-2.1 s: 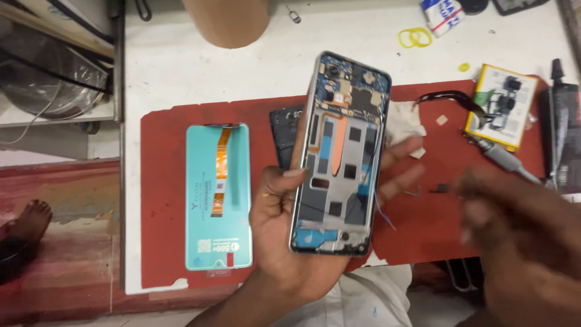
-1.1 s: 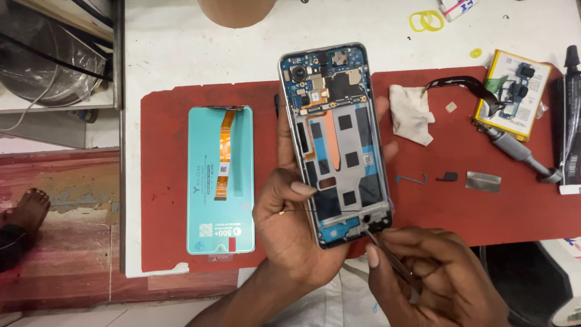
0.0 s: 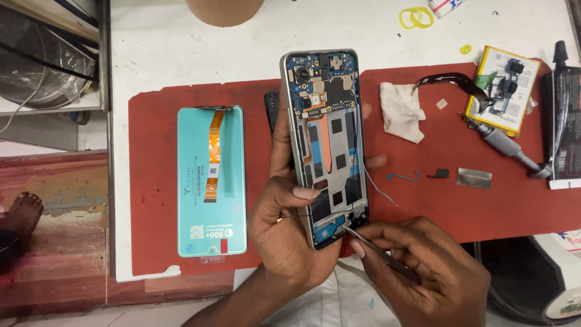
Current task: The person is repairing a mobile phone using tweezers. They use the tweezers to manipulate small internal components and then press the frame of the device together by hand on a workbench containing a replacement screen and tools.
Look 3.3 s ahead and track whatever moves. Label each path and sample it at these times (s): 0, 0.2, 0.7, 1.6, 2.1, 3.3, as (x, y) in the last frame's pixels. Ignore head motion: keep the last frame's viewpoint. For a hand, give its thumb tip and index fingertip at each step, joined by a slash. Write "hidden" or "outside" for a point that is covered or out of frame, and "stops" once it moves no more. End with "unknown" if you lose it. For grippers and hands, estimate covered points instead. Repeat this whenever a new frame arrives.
metal tweezers: (383, 255) (383, 253) (383, 252) (382, 253) (378, 247) (355, 260)
left hand: (316, 195)/(291, 89) (307, 194)/(298, 92) (308, 198)/(299, 97) (311, 195)/(287, 92) (311, 198)/(282, 88) (307, 194)/(281, 89)
right hand: (359, 246)/(367, 223) (360, 245)/(370, 225) (357, 245)/(366, 225) (357, 245)/(367, 227) (361, 244)/(370, 223) (350, 260)/(364, 249)

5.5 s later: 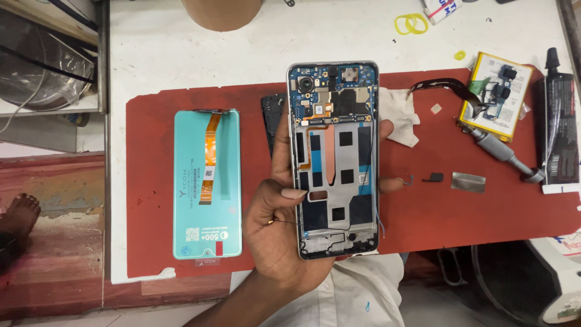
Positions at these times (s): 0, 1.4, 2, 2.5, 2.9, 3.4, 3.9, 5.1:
opened phone frame: (335, 160) (313, 162) (330, 171) (332, 178) (336, 177) (336, 174) (337, 169) (333, 164)
small blue charging circuit board: (503, 91) (503, 91) (503, 91) (503, 91) (509, 97) outside (453, 162) (437, 189)
left hand: (297, 188)/(301, 93) (276, 184)/(277, 110) (283, 175)/(299, 110) (286, 176)/(308, 112) (289, 179)/(307, 111) (290, 171)/(306, 105) (290, 169)/(306, 104) (287, 171)/(298, 105)
right hand: (502, 189)/(517, 165) (532, 140)/(537, 126) (505, 140)/(518, 135) (499, 125)/(537, 103) (493, 124)/(512, 128) outside/(575, 152) (454, 194)/(505, 139) (452, 195)/(472, 174)

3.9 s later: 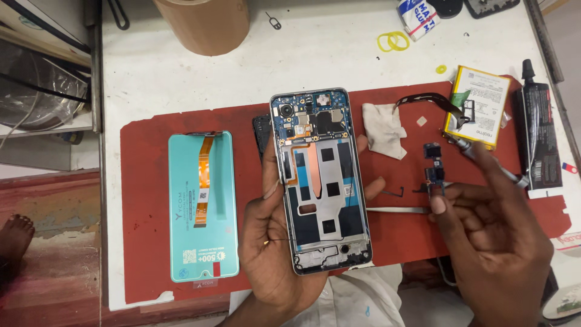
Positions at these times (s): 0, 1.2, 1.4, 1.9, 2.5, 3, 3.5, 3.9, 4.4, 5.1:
opened phone frame: (322, 182) (318, 177) (315, 175) (318, 174) (318, 172) (320, 172) (321, 172) (315, 173) stops
small blue charging circuit board: (434, 171) (421, 197) (418, 235) (350, 259) (343, 252) (343, 254) (343, 254) (334, 247) stops
left hand: (276, 184)/(291, 119) (273, 186)/(282, 120) (275, 189)/(276, 123) (272, 188)/(283, 124) (274, 185)/(293, 126) (276, 185)/(297, 127) (276, 181)/(295, 123) (270, 184)/(292, 127) (270, 185)/(285, 126) (274, 186)/(286, 126)
right hand: (439, 200)/(484, 145) (437, 201)/(456, 179) (434, 233)/(447, 217) (363, 273)/(383, 240) (358, 260)/(374, 230) (359, 261)/(374, 233) (357, 259)/(372, 231) (351, 262)/(369, 224) (360, 244)/(368, 217) (365, 240)/(369, 224)

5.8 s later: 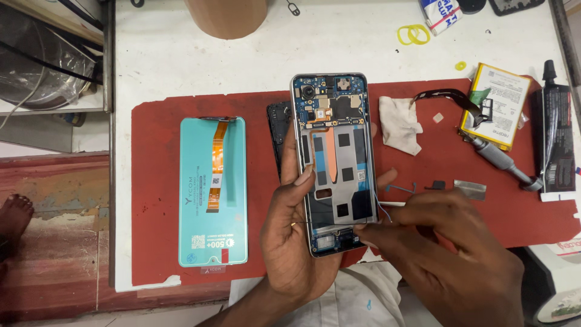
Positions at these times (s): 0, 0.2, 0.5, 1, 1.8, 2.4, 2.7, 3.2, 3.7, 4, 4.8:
opened phone frame: (334, 165) (335, 165) (336, 167) (325, 164) (331, 164) (319, 167) (316, 165) (318, 166) (322, 164) (321, 165) (328, 164)
small blue charging circuit board: (342, 238) (339, 240) (335, 244) (340, 241) (346, 245) (340, 250) (339, 249) (340, 248) (344, 247) stops
left hand: (300, 174)/(310, 116) (301, 175)/(311, 116) (296, 171)/(310, 114) (276, 164)/(292, 107) (284, 179)/(295, 113) (284, 191)/(287, 129) (276, 189)/(314, 151) (282, 184)/(294, 131) (290, 199)/(301, 145) (288, 198)/(306, 143) (298, 224)/(295, 173)
right hand: (374, 246)/(368, 225) (365, 246)/(360, 226) (362, 259)/(352, 238) (387, 244)/(383, 222) (375, 239)/(366, 217) (341, 250)/(357, 203) (345, 247)/(354, 204) (344, 245)/(353, 202) (332, 262)/(349, 193) (332, 267)/(350, 192) (328, 274)/(351, 202)

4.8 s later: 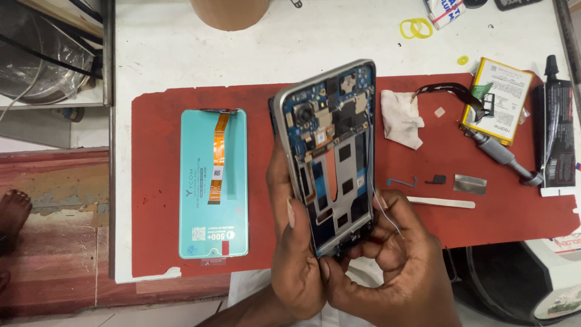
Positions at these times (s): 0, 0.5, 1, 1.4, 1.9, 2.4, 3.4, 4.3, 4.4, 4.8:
opened phone frame: (329, 159) (374, 151) (461, 127) (468, 125) (468, 128) (470, 129) (456, 123) (467, 120) (465, 120) (427, 109)
small blue charging circuit board: (346, 241) (398, 240) (447, 231) (436, 235) (432, 238) (434, 236) (440, 222) (426, 224) (427, 224) (412, 205)
left hand: (299, 218)/(296, 167) (311, 177)/(326, 120) (382, 221)/(381, 142) (378, 215)/(374, 143) (380, 221)/(373, 143) (380, 225)/(380, 159) (385, 218)/(385, 148) (384, 213)/(377, 141) (382, 212)/(375, 141) (373, 206)/(357, 138)
right hand: (329, 269)/(352, 198) (400, 236)/(412, 189) (445, 220)/(491, 184) (430, 228)/(498, 197) (429, 228)/(498, 195) (433, 222)/(504, 189) (449, 214)/(473, 175) (428, 221)/(481, 191) (426, 222)/(472, 186) (452, 218)/(447, 172)

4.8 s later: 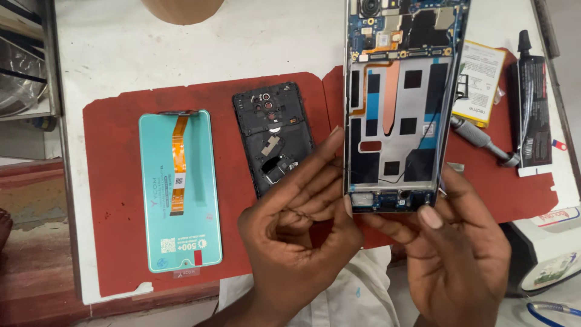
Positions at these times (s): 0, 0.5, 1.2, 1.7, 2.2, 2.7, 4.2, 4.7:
opened phone frame: (401, 98) (407, 101) (403, 105) (402, 104) (319, 173) (318, 191) (328, 196) (304, 186)
small blue charging circuit board: (393, 200) (390, 202) (387, 198) (389, 198) (372, 257) stops
left hand: (349, 206)/(328, 135) (356, 206)/(337, 136) (349, 199)/(341, 140) (365, 199)/(368, 173) (236, 191)/(290, 126) (275, 204)/(306, 146) (282, 193)/(314, 116) (265, 181)/(306, 127)
right hand: (434, 211)/(428, 162) (425, 195)/(416, 162) (399, 194)/(411, 153) (405, 198)/(415, 152) (400, 235)/(378, 192) (406, 180)/(411, 146) (349, 236)/(361, 172) (378, 221)/(371, 181)

